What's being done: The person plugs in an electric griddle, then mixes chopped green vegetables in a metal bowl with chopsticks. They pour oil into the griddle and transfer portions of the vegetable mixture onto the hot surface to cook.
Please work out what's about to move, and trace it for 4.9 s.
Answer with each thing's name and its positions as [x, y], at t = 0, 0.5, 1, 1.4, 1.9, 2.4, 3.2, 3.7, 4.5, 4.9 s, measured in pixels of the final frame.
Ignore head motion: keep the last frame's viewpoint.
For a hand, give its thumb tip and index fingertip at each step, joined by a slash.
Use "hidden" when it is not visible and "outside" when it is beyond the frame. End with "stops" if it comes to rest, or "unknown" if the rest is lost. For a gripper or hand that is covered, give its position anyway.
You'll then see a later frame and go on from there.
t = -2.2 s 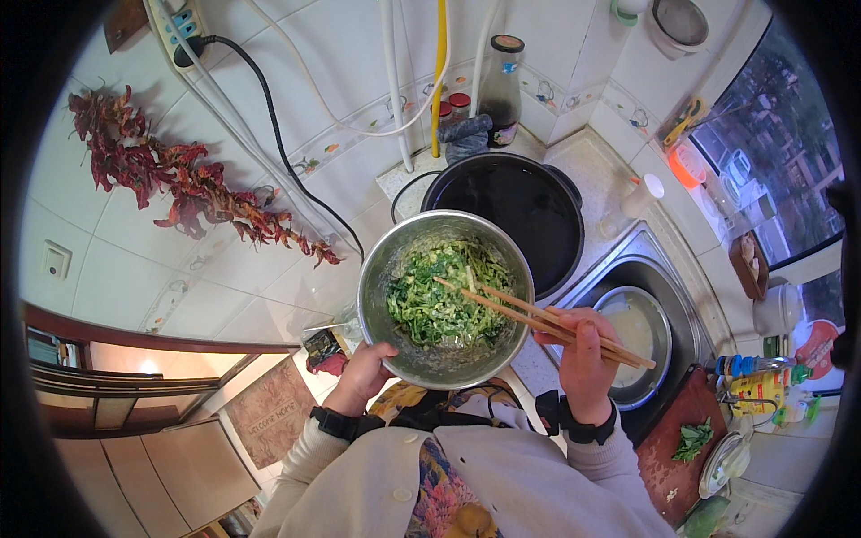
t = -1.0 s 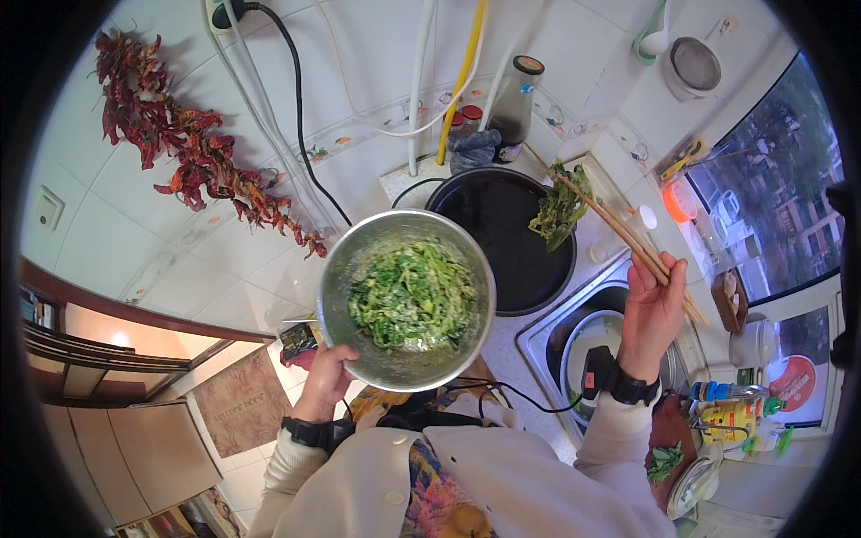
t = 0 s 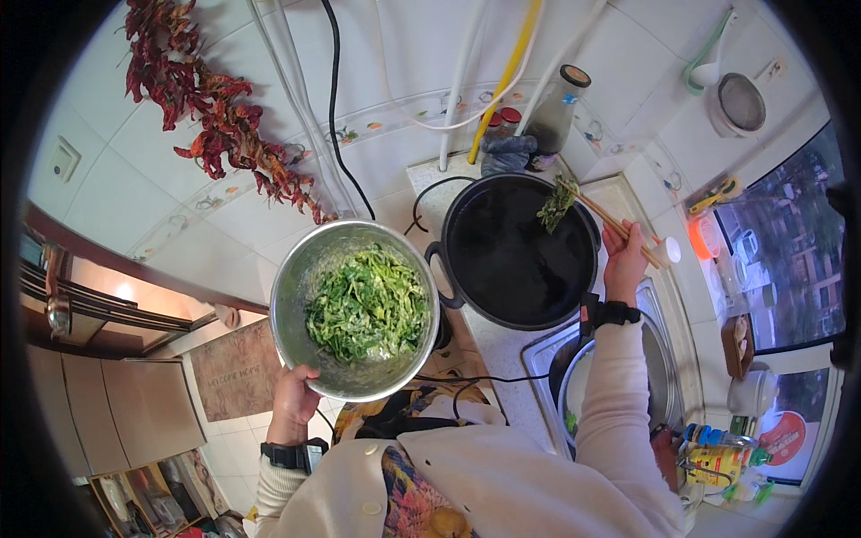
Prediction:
metal mixing bowl: [355, 311] [360, 312] [403, 299] [441, 299] [447, 313] [419, 288] [405, 266] [396, 266] [410, 279] [419, 278]
pair of wooden chopsticks: [612, 223] [624, 216] [627, 217] [536, 309] [576, 357] [428, 349] [392, 305] [386, 314] [399, 333] [427, 339]
clump of battered greens: [557, 203] [567, 193] [561, 183] hidden hidden hidden hidden hidden hidden hidden
left hand: [313, 370]/[314, 351] [316, 370]/[318, 351] [346, 351]/[351, 329] [373, 341]/[381, 320] [374, 345]/[385, 326] [355, 327]/[372, 311] [340, 309]/[358, 288] [330, 312]/[348, 288] [346, 323]/[364, 300] [353, 319]/[369, 298]
right hand: [639, 226]/[628, 222] [653, 221]/[642, 216] [681, 241]/[660, 230] [571, 307]/[551, 303] [583, 354]/[575, 348] [518, 385]/[546, 343] [508, 323]/[542, 315] [512, 321]/[553, 310] [528, 322]/[548, 307] [530, 339]/[550, 323]

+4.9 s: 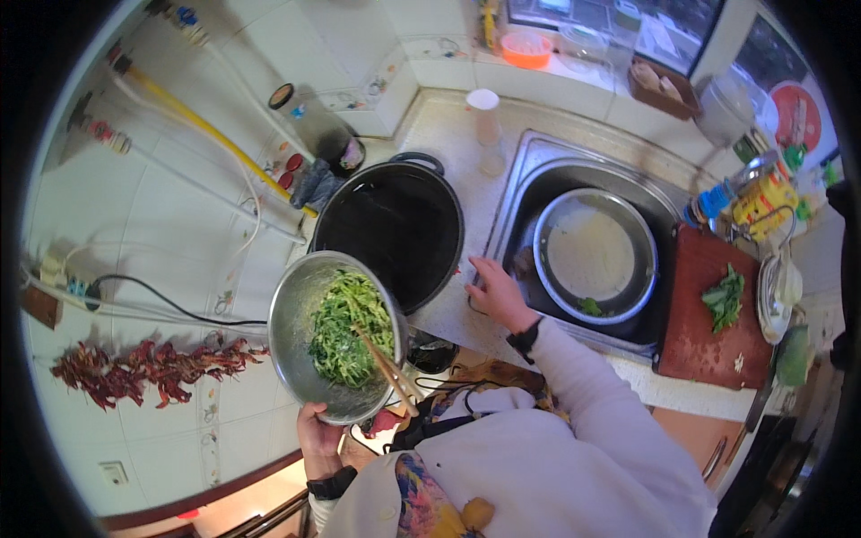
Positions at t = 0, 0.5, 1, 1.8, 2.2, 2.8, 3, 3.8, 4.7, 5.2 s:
metal mixing bowl: [338, 338] [363, 331] [353, 340] [358, 337] [361, 334] [360, 330] [349, 333] stops
pair of wooden chopsticks: [387, 369] [428, 352] [418, 353] [421, 355] [423, 351] [423, 349] [413, 353] [410, 352] [423, 347] [413, 350]
left hand: [320, 405]/[325, 381] [343, 397]/[339, 378] [340, 409]/[338, 392] [342, 404]/[333, 382] [345, 402]/[334, 378] [344, 394]/[337, 377] [342, 393]/[336, 376] [338, 392]/[334, 372] [341, 394]/[338, 374] [333, 392]/[329, 378]
right hand: [469, 289]/[474, 260] [484, 279]/[483, 276] [464, 260]/[470, 273] [477, 241]/[490, 257] [447, 267]/[435, 244] [433, 340]/[413, 299] [430, 346]/[408, 298] [428, 357]/[415, 292] [418, 240]/[404, 200] [400, 259]/[394, 222]

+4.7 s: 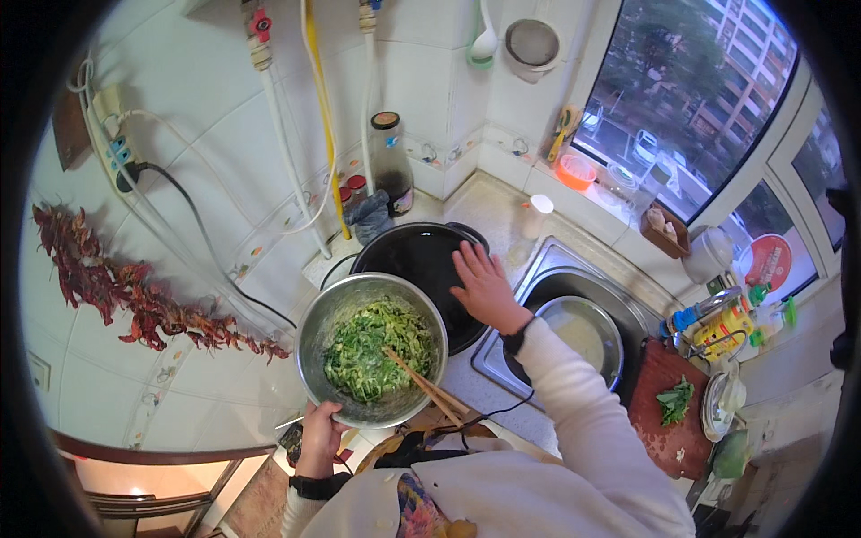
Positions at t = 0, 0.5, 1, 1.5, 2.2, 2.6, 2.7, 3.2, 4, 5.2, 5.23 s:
pair of wooden chopsticks: [426, 386] [415, 387] [408, 386] [413, 385] stops
right hand: [456, 294]/[459, 257] [424, 305]/[429, 272] unknown

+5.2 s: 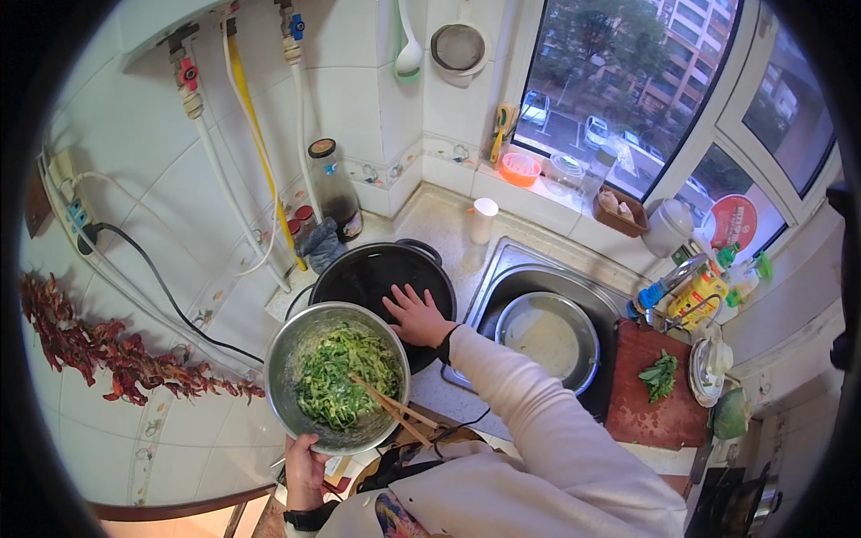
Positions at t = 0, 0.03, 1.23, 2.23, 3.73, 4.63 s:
pair of wooden chopsticks: [393, 405] [393, 405] [392, 407] [393, 408] [405, 354] [390, 360]

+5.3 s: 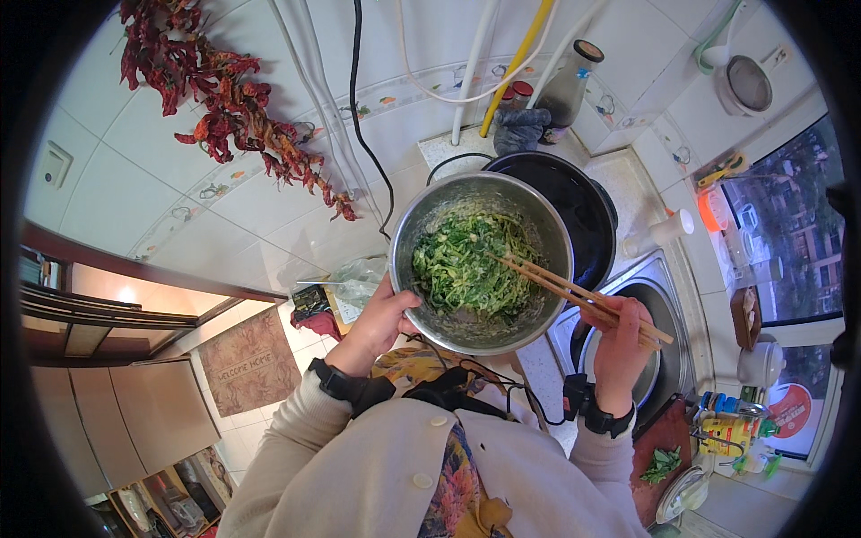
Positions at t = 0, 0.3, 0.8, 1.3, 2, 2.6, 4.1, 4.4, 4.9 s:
pair of wooden chopsticks: [584, 299] [613, 297] [542, 330] [530, 286] [571, 291] [554, 323] [491, 286] [505, 290] [543, 278]
right hand: [629, 303]/[608, 300] [675, 318]/[649, 307] [568, 327]/[554, 327] [563, 277]/[547, 277] [602, 284]/[586, 287] [559, 315]/[555, 314] [490, 299]/[490, 286] [503, 304]/[506, 292] [566, 275]/[557, 273]

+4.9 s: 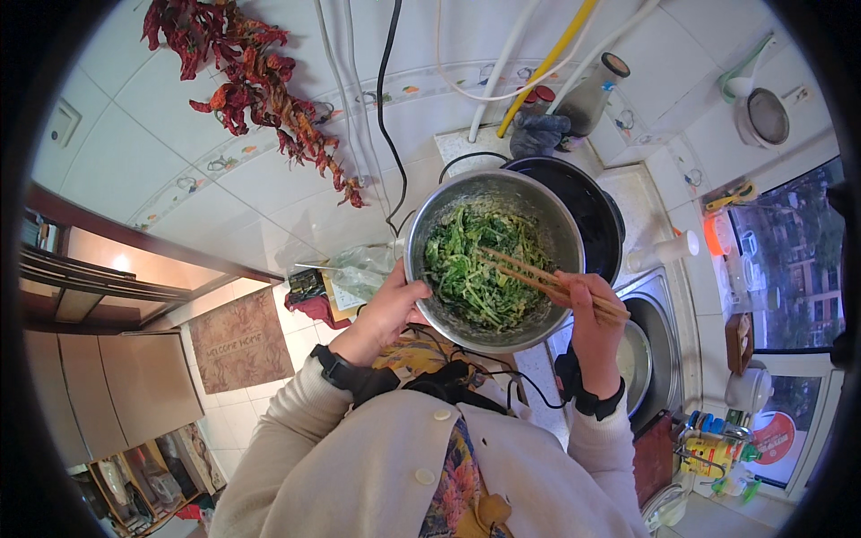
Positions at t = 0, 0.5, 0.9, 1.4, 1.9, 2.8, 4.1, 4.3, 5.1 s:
pair of wooden chopsticks: [553, 284] [526, 282] [570, 252] [563, 265] [585, 265] [534, 274] [528, 262] [540, 269] [654, 265]
right hand: [576, 283]/[567, 280] [535, 286]/[531, 277] [591, 252]/[579, 247] [589, 259]/[575, 255] [623, 274]/[603, 269] [548, 279]/[544, 274] [540, 253]/[527, 257] [563, 260]/[546, 263] [726, 311]/[693, 289]

